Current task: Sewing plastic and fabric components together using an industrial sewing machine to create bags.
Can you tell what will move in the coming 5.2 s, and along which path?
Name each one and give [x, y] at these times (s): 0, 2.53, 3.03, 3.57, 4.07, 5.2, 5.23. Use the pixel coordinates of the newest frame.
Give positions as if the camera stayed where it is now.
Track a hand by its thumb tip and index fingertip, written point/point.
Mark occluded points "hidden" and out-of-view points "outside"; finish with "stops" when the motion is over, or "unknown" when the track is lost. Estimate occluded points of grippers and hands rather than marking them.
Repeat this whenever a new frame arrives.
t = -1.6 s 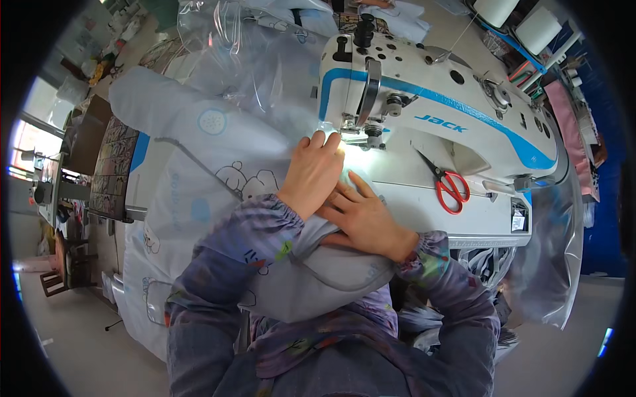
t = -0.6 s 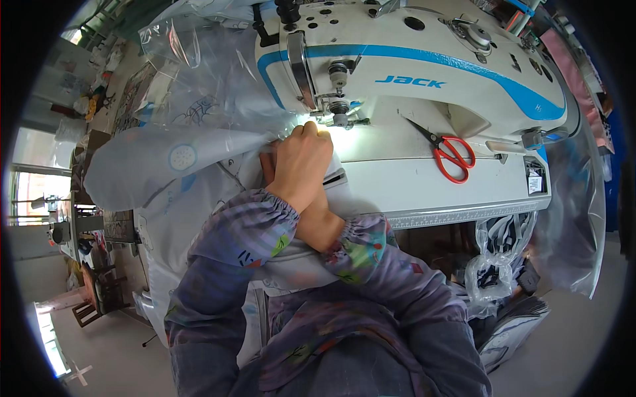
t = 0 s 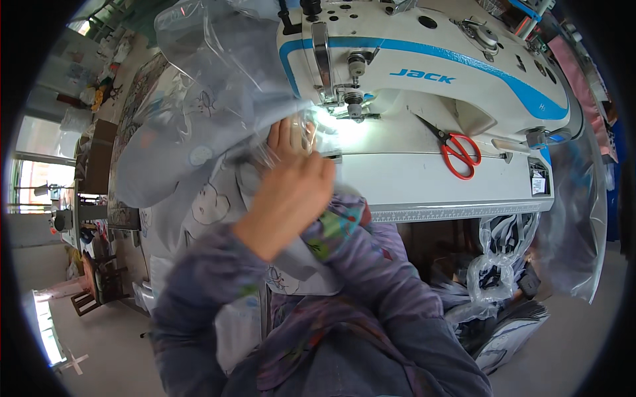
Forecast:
gray cartoon-print fabric cover with clear plastic layer: [224, 159] [234, 181] [264, 195] [272, 200] [272, 200] [207, 156] [207, 157]
light gray fabric strip: hidden hidden [448, 295] [419, 277] [421, 230] [404, 137] [388, 133]
left hand: [314, 177]/[318, 162] [259, 259]/[263, 249] [325, 264]/[332, 259] [417, 297]/[417, 292] [436, 196]/[442, 203] [271, 182]/[272, 174] [278, 170]/[278, 163]
right hand: [262, 155]/[278, 120] [448, 273]/[443, 274] [457, 292]/[452, 298] [404, 300]/[413, 293] [424, 228]/[420, 231] [381, 138]/[377, 141] [344, 148]/[343, 143]

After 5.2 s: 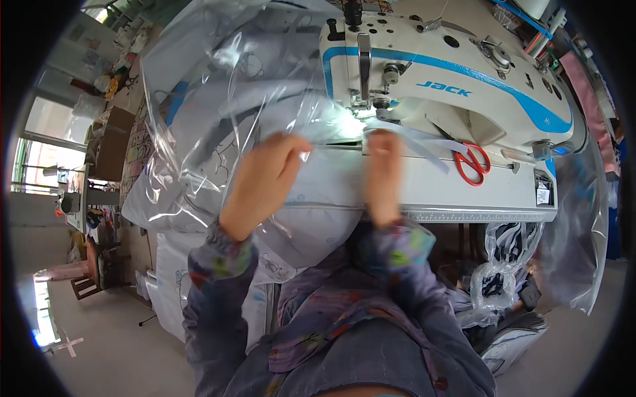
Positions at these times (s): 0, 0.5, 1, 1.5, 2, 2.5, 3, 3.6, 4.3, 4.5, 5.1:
gray cartoon-print fabric cover with clear plastic layer: [238, 144] [237, 140] [221, 136] [238, 142] [239, 144] [238, 140] [238, 145] [239, 145] [234, 141] stops
light gray fabric strip: [407, 137] [305, 145] [292, 142] [285, 146] [301, 150] [289, 147] [302, 148] [304, 148] [296, 135] [297, 135] [293, 124]
left hand: [305, 163]/[305, 157] [340, 168]/[335, 158] [368, 161]/[367, 160] [324, 164]/[326, 157] [332, 194]/[340, 185] [334, 154]/[345, 145] [338, 198]/[345, 181] [358, 193]/[355, 167] [349, 164]/[349, 152] [352, 164]/[353, 144] [357, 149]/[356, 143]
right hand: [366, 148]/[365, 144] [343, 144]/[347, 148] [275, 169]/[275, 177] [333, 162]/[337, 165] [353, 143]/[359, 147] [315, 169]/[313, 156] [359, 142]/[366, 146] [380, 141]/[374, 133] [374, 145]/[366, 135] [370, 143]/[363, 133] [381, 134]/[378, 125]

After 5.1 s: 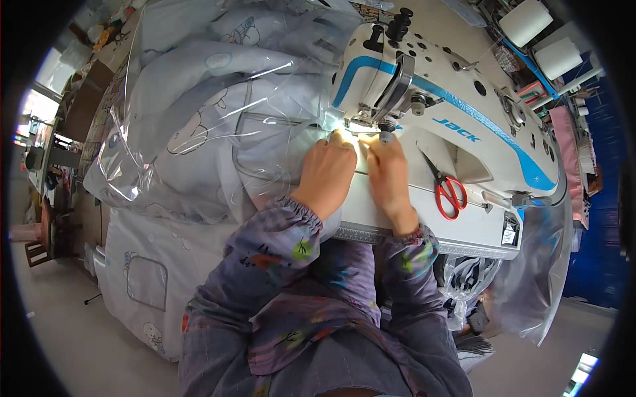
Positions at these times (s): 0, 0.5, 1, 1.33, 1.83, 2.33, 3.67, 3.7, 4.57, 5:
gray cartoon-print fabric cover with clear plastic layer: [219, 124] [223, 122] [226, 141] [223, 139] [228, 127] [225, 137] [213, 163] [213, 162] [214, 169] [212, 168]
left hand: [341, 162]/[341, 155] [342, 167]/[343, 157] [286, 251]/[291, 219] [307, 257]/[318, 227] [317, 227]/[325, 198] [326, 196]/[329, 179] [261, 244]/[271, 216] [268, 248]/[279, 222] [302, 257]/[315, 230] [316, 230]/[325, 198]
right hand: [369, 151]/[368, 141] [393, 136]/[396, 131] [307, 265]/[306, 235] [298, 281]/[297, 249] [301, 274]/[308, 233] [300, 267]/[308, 224] [294, 255]/[297, 233] [294, 254]/[297, 232] [309, 279]/[315, 244] [302, 273]/[313, 237]

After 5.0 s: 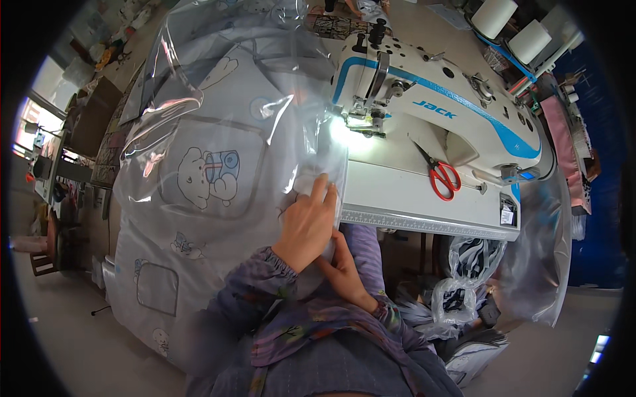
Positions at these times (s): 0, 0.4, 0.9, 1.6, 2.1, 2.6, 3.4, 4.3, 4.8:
gray cartoon-print fabric cover with clear plastic layer: [229, 164] [231, 165] [229, 163] [258, 145] [252, 143] [234, 145] [223, 152] [225, 152] [231, 152]
dark gray strap: hidden hidden hidden hidden hidden [267, 203] [265, 181] stops
left hand: [324, 217]/[330, 187] [343, 190]/[339, 173] [336, 175]/[340, 160] [322, 220]/[329, 188] [294, 213]/[302, 193] [328, 187]/[336, 176] [324, 213]/[328, 199] [324, 203]/[332, 181] [338, 223]/[338, 181]
right hand: [313, 260]/[321, 226] [309, 254]/[307, 238] [315, 251]/[318, 256] [464, 257]/[460, 261] [489, 256]/[487, 259] [287, 223]/[282, 194] [334, 173]/[343, 176] [350, 211]/[356, 202] [326, 255]/[327, 232]

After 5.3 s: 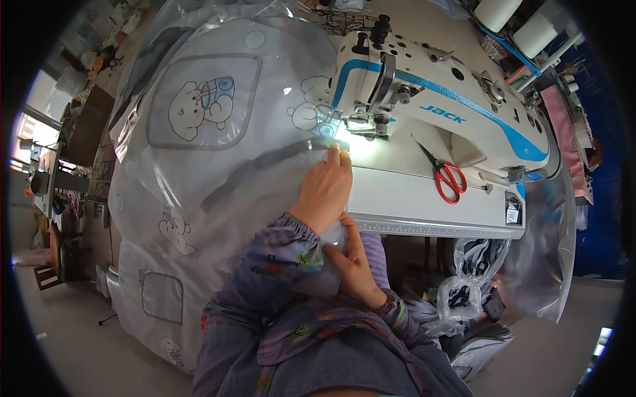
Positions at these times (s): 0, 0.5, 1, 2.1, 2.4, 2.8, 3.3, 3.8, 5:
gray cartoon-print fabric cover with clear plastic layer: [224, 149] [231, 161] [235, 181] [239, 124] [239, 115] [240, 100] [239, 80] [243, 70] [285, 168]
dark gray strap: [261, 164] [261, 140] [260, 140] [266, 103] [274, 85] [274, 65] [282, 48] [281, 41] hidden
left hand: [339, 176]/[338, 154] [326, 231]/[328, 201] [294, 282]/[315, 267] [304, 235]/[320, 222] [306, 214]/[321, 203] [308, 184]/[323, 179] [314, 151]/[328, 144] [245, 118]/[256, 102] [221, 154]/[212, 166]
right hand: [325, 250]/[333, 213] [328, 256]/[330, 253] [334, 263]/[343, 241] [341, 236]/[340, 204] [350, 227]/[342, 206] [354, 200]/[346, 184] [358, 169]/[350, 150] [355, 172]/[352, 160] unknown

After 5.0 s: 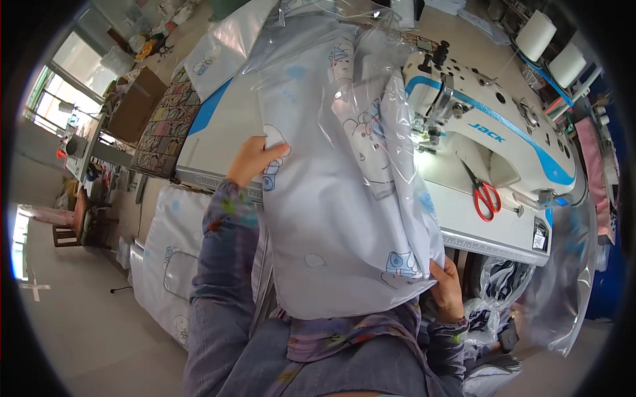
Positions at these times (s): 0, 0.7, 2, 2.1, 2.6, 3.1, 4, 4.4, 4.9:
gray cartoon-print fabric cover with clear plastic layer: [338, 169] [277, 169] [271, 159] [271, 159] [273, 151] [278, 143] [288, 131] [283, 126] [293, 123]
left hand: [279, 146]/[267, 156] [293, 227]/[297, 214] [393, 207]/[396, 166] [392, 210]/[396, 169] [391, 209]/[393, 168] [389, 198]/[395, 166] [269, 241]/[288, 233] [267, 216]/[288, 211] [278, 228]/[300, 213]

